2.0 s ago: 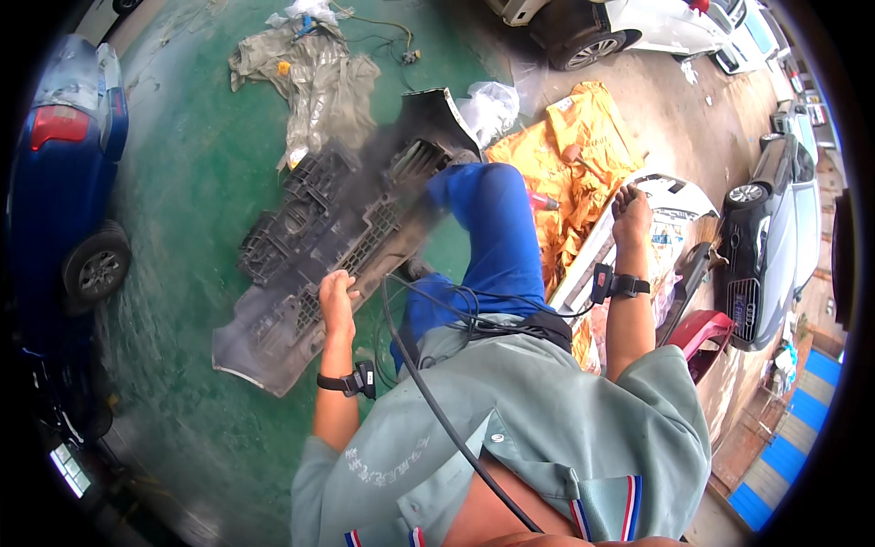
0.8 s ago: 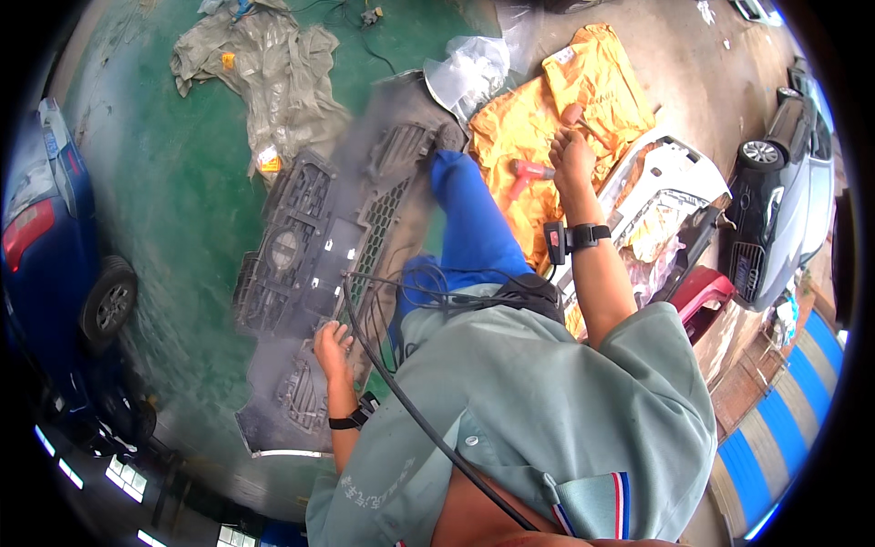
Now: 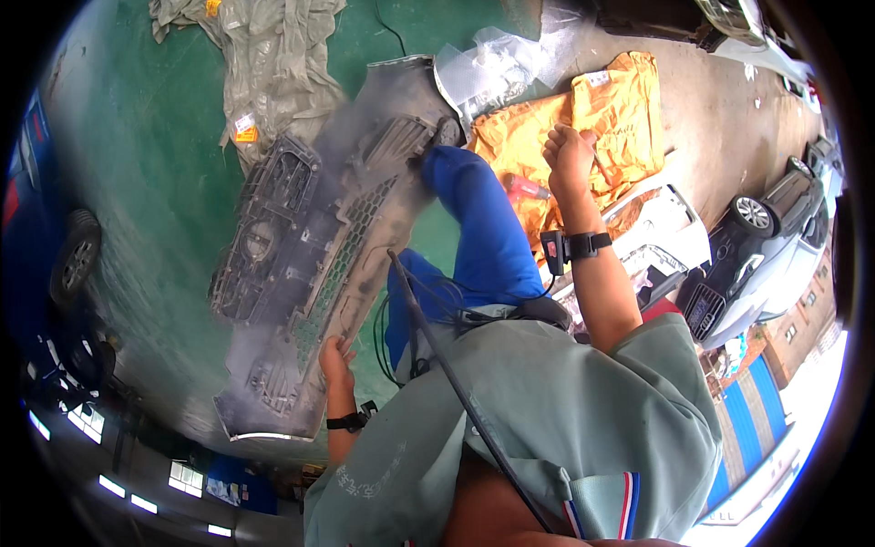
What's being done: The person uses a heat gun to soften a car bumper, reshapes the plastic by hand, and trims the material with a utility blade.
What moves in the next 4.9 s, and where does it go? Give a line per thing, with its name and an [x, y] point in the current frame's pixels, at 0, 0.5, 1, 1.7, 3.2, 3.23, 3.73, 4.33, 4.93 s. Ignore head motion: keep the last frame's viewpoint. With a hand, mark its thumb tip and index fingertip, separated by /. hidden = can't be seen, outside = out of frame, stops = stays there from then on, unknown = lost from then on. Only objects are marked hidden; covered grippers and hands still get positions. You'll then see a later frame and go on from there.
left hand: [336, 344]/[341, 341] [328, 373]/[330, 367] [321, 377]/[322, 366] [318, 385]/[318, 376] [318, 385]/[320, 375] [317, 385]/[319, 375] [309, 384]/[311, 372] [311, 374]/[317, 367] [321, 347]/[328, 339]
right hand: [563, 137]/[555, 137] [533, 176]/[531, 183] [558, 219]/[549, 216] [557, 310]/[552, 308] [548, 287]/[542, 284] [550, 292]/[545, 290] [570, 309]/[565, 304] [541, 195]/[550, 200] [526, 79]/[516, 81]

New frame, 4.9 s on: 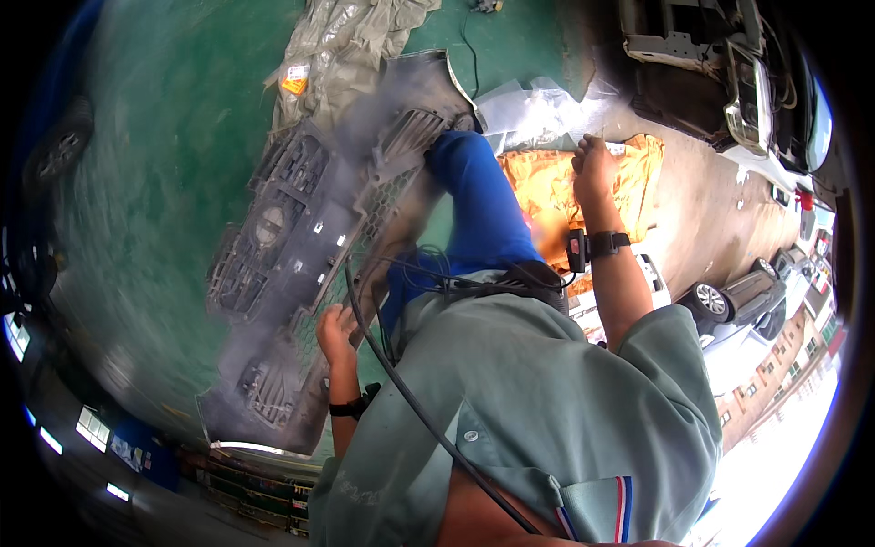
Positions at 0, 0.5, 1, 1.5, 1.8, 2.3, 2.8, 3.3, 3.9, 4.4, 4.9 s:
car bumper with black inner side and honeycomb grille: [332, 239] [332, 239] [332, 239] [332, 239] [332, 239] [332, 239] [332, 239] [332, 239] [332, 239] [332, 239] [374, 188]
left hand: [332, 310]/[337, 305] [332, 310]/[339, 305] [316, 350]/[321, 341] [312, 358]/[316, 349] [325, 352]/[329, 343] [386, 305]/[383, 306] [437, 283]/[434, 281] [414, 241]/[415, 240] [468, 229]/[461, 233] [472, 207]/[460, 209] [462, 176]/[455, 173]
right hand: [590, 137]/[582, 135] [591, 125]/[585, 123] [593, 209]/[589, 211] [613, 330]/[610, 341] [620, 329]/[618, 341] [494, 193]/[503, 190] [476, 148]/[492, 142] [486, 213]/[496, 205] [490, 251]/[495, 240] [509, 210]/[492, 199] [499, 187]/[483, 180]

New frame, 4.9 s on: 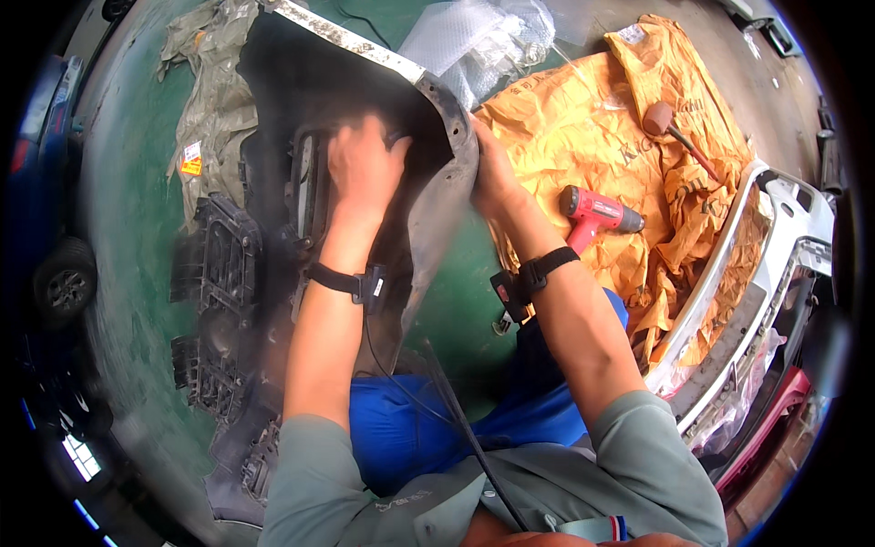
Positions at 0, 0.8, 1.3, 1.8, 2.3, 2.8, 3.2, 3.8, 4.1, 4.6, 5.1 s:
car bumper with black inner side and honeycomb grille: [309, 256] [316, 255] [330, 278] [339, 287] [344, 286] [345, 286] [348, 286] [352, 287] [353, 281] [361, 284] [363, 283]
left hand: [398, 141]/[377, 137] [397, 144]/[381, 122] [435, 175]/[417, 155] [455, 184]/[434, 171] [460, 188]/[438, 173] [463, 187]/[441, 173] [463, 187]/[443, 173] [462, 183]/[443, 169] [461, 186]/[444, 171] [466, 189]/[451, 173] [469, 189]/[453, 173]
right hand: [472, 114]/[438, 122] [475, 102]/[439, 109] [488, 132]/[470, 136] [496, 169]/[481, 150] [501, 170]/[502, 150] [519, 153]/[509, 147] [527, 148]/[507, 144] [514, 158]/[511, 150] [521, 183]/[542, 172] [534, 182]/[556, 190] [536, 189]/[561, 199]

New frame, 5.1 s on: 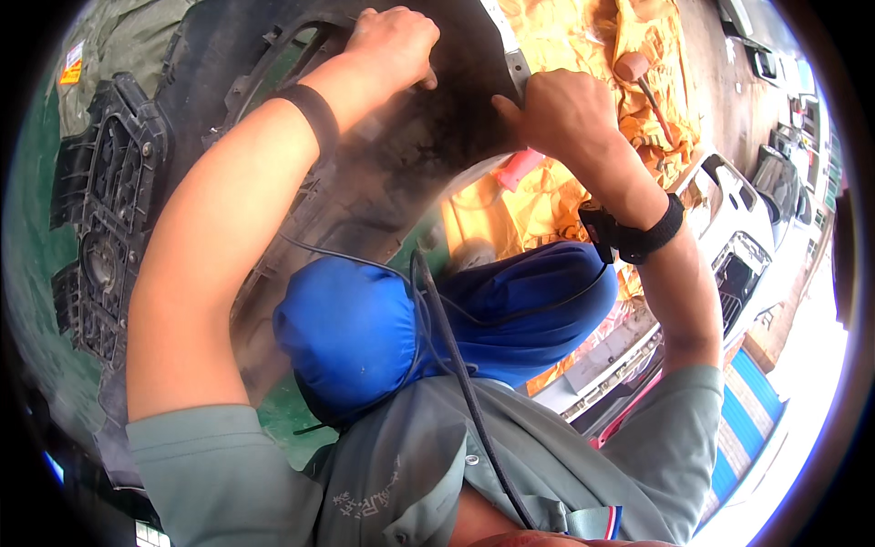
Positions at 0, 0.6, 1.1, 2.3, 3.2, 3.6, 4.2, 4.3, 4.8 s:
car bumper with black inner side and honeycomb grille: [264, 181] [263, 177] [263, 170] [265, 189] [281, 197] [277, 194] [281, 176] [281, 178] [283, 171]
right hand: [521, 95]/[545, 113] [512, 83]/[540, 100] [519, 60]/[540, 72] [516, 114]/[551, 130] [496, 206]/[482, 183] [499, 206]/[483, 183] [495, 196]/[475, 166] [494, 194]/[474, 164] [485, 189]/[476, 171]

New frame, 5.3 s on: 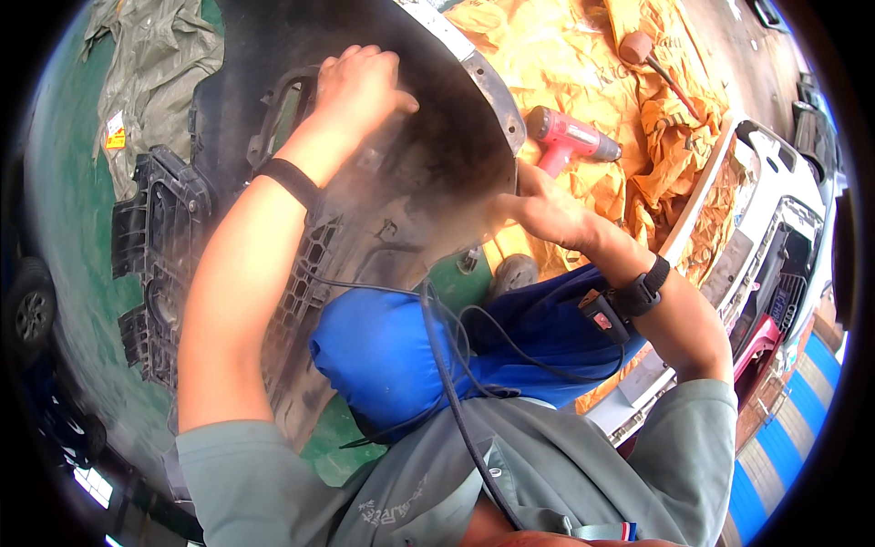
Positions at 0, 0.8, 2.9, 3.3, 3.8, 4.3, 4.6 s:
car bumper with black inner side and honeycomb grille: [304, 216] [287, 223] [316, 202] [340, 183] [330, 180] [314, 193] [309, 198]
left hand: [407, 103]/[380, 86] [408, 97]/[400, 66] [410, 80]/[458, 31] [377, 89]/[435, 29] [388, 89]/[445, 31] [395, 91]/[448, 32] [403, 90]/[453, 30]
right hand: [494, 207]/[481, 190] [487, 198]/[496, 191] [495, 207]/[489, 201] [481, 209]/[488, 208] [485, 213]/[494, 217] stops

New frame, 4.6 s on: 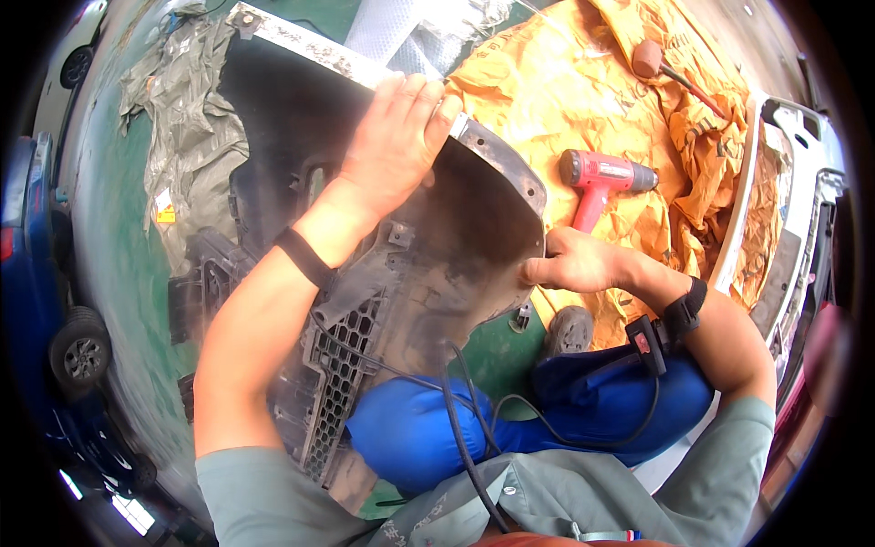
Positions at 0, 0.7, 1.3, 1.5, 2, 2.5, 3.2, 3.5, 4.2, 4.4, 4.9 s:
car bumper with black inner side and honeycomb grille: [347, 280] [345, 300] [341, 309] [341, 308] [340, 310] [346, 310] [388, 328] [397, 331] [385, 323] [388, 325] [389, 314]
left hand: [425, 163]/[456, 96] [442, 127]/[451, 89] [448, 130]/[460, 84] [448, 123]/[459, 81] [446, 123]/[458, 78] [450, 116]/[461, 68] [470, 112]/[481, 80] [485, 120]/[498, 83] [489, 125]/[504, 88] [494, 127]/[511, 91] [502, 135]/[514, 108]
right hand: [524, 273]/[534, 280] [528, 264]/[532, 272] [531, 263]/[529, 253] [531, 262]/[529, 256] [526, 260]/[527, 261] [459, 276]/[466, 270] [491, 264]/[502, 234] [501, 272]/[512, 244] [503, 270]/[511, 248] [504, 271]/[514, 255] [494, 260]/[506, 247]

